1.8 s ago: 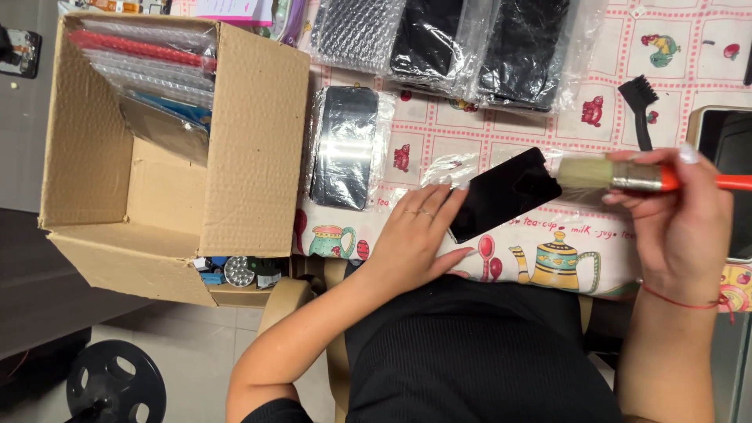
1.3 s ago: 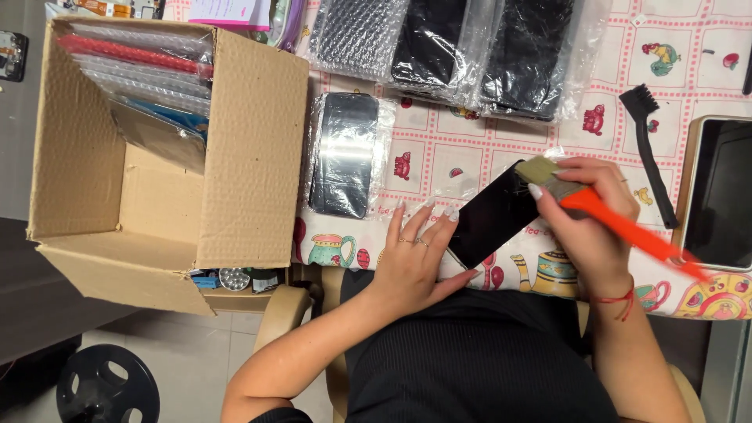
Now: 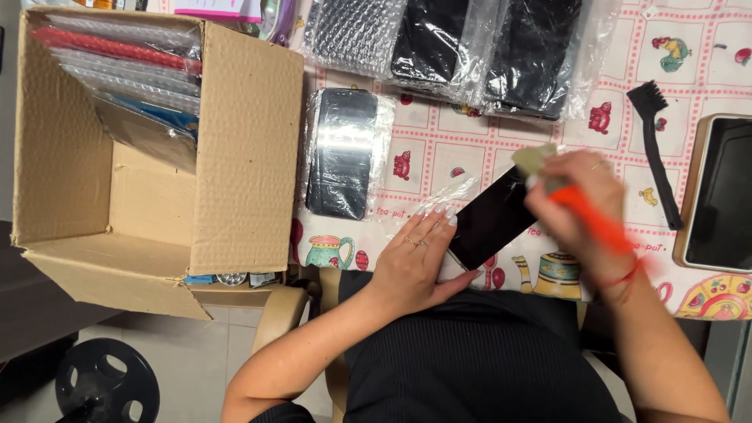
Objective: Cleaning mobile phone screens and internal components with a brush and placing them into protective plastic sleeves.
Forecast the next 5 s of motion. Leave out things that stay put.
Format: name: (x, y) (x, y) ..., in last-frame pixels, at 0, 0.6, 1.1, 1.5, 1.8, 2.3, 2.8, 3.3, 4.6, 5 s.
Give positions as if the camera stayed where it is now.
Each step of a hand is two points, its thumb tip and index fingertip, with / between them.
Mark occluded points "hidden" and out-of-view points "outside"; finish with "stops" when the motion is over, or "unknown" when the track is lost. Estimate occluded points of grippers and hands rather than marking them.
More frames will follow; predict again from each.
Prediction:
orange-handled paintbrush: (578, 204) (561, 260) (598, 246) (586, 259) (544, 292) (588, 261) (614, 241) (529, 307) (504, 309) (520, 310)
right hand: (534, 187)/(538, 181) (521, 232)/(524, 227) (551, 220)/(554, 216) (541, 233)/(547, 226) (511, 262)/(512, 248) (547, 233)/(551, 231) (587, 214)/(587, 215) (481, 278)/(484, 268) (466, 269)/(476, 266) (485, 271)/(492, 261)

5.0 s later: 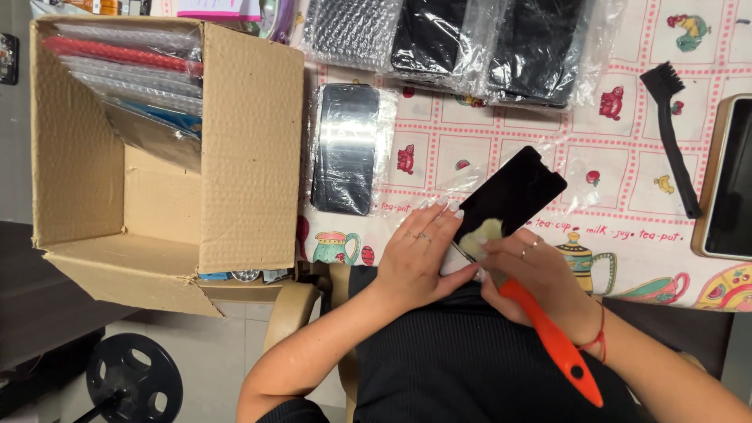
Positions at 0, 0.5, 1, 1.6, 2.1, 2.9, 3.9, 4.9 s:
orange-handled paintbrush: (529, 305) (561, 294) (546, 263) (518, 268) (547, 240) (572, 259) (551, 311) (633, 184)
left hand: (481, 264)/(460, 220) (483, 263)/(466, 224) (481, 263)/(466, 222) (479, 264)/(463, 220) (481, 265)/(461, 225) (480, 264)/(460, 223) (481, 265)/(460, 226) (475, 271)/(453, 241)
right hand: (493, 266)/(500, 256) (541, 263)/(542, 261) (510, 224)/(511, 220) (479, 231)/(484, 230) (510, 211)/(513, 206) (526, 235)/(530, 231) (506, 277)/(509, 271) (614, 216)/(637, 188)

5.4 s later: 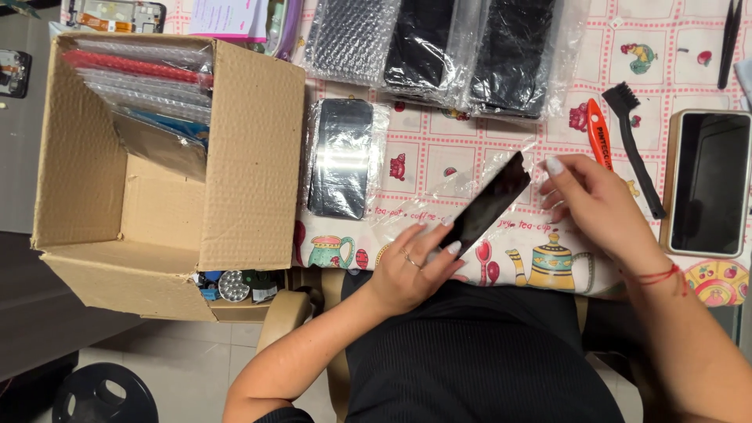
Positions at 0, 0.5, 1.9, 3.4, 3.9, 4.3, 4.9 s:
small black brush: (632, 149) (632, 149) (626, 143) (484, 211) (480, 213) (487, 231) (523, 193)
black phone screen panel with grey back: (485, 206) (495, 211) (479, 187) (473, 186) stops
left hand: (463, 261)/(452, 251) (458, 278)/(461, 273) (443, 240)/(430, 204) (441, 236)/(412, 182) stops
right hand: (552, 165)/(541, 169) (531, 163)/(509, 174) (607, 177)/(607, 142) (512, 235)/(467, 206) (511, 233)/(467, 208) (524, 242)/(476, 223) (546, 220)/(518, 188)

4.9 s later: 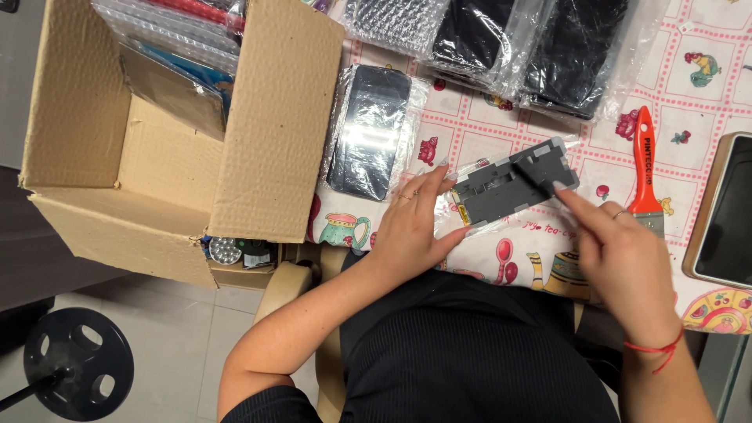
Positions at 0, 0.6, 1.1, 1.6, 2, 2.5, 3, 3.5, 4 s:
small black brush: (557, 196) (563, 195) (547, 190) (491, 213) (504, 237) (503, 209) (520, 208) (499, 242) (490, 221)
right hand: (582, 229)/(559, 191) (584, 229)/(561, 189) (585, 235)/(565, 194) (522, 246)/(496, 210) (542, 273)/(507, 234) (537, 239)/(512, 202) (557, 247)/(531, 207) (545, 273)/(513, 239) (526, 253)/(495, 217)

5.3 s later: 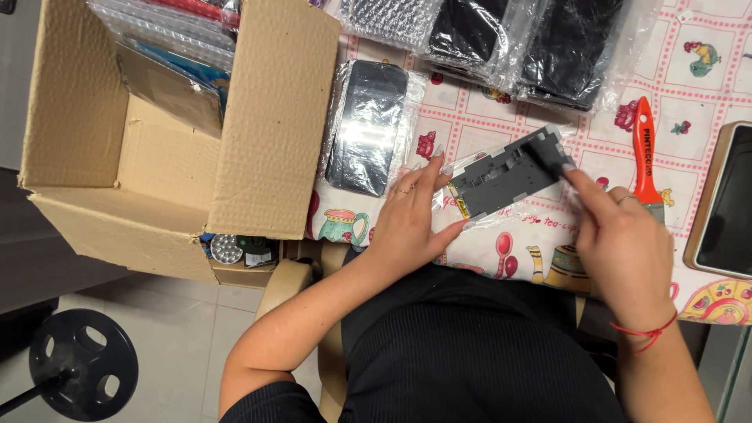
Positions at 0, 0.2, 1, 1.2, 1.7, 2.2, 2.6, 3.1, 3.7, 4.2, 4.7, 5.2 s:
orange-handled paintbrush: (645, 184) (645, 184) (644, 197) (664, 184) (544, 180) (528, 179) (537, 171) (548, 158) (683, 150) (569, 176) (664, 152) (554, 208)
small black brush: (568, 177) (635, 172) (652, 138) stops
left hand: (467, 223)/(440, 158) (467, 223)/(442, 163) (472, 272)/(486, 221) (460, 272)/(479, 223) (454, 267)/(479, 224) (453, 271)/(475, 226) (439, 250)/(479, 224) (438, 236)/(476, 225) (438, 236)/(475, 225) (442, 234)/(477, 224) (436, 232)/(478, 223) (446, 235)/(479, 223)
right hand: (589, 213)/(570, 172) (641, 205)/(639, 156) (626, 201)/(656, 219) (641, 187)/(652, 196) (497, 184)/(521, 176) (498, 186)/(508, 190) (506, 178)/(516, 182) (517, 163)/(535, 161) (667, 131)/(654, 129) (532, 165)/(547, 171) (632, 133)/(645, 135) (514, 198)/(532, 197)

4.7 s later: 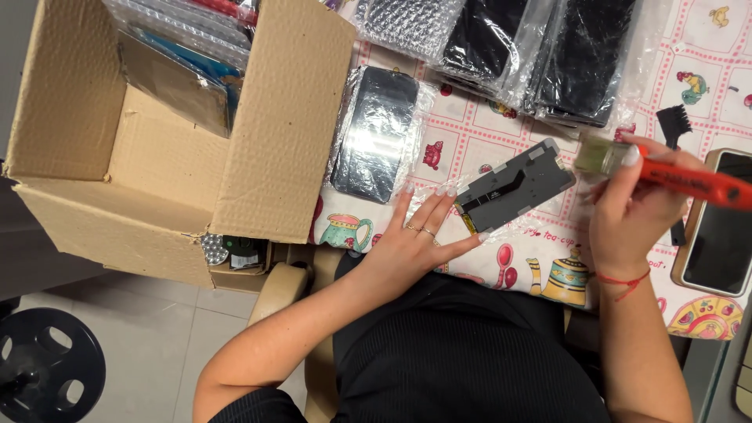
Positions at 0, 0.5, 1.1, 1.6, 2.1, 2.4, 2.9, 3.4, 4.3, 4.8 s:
orange-handled paintbrush: (670, 175) (562, 223) (558, 185) (668, 162) (577, 207) (591, 179) (608, 164) (523, 232) (543, 241) (605, 211)
right hand: (639, 155)/(650, 158) (522, 211)/(539, 212) (517, 182)/(528, 179) (630, 154)/(639, 158) (533, 201)/(543, 207) (571, 165)/(571, 164) (569, 155)/(580, 160) (483, 221)/(496, 221) (510, 233)/(519, 236) (586, 197)/(583, 183)

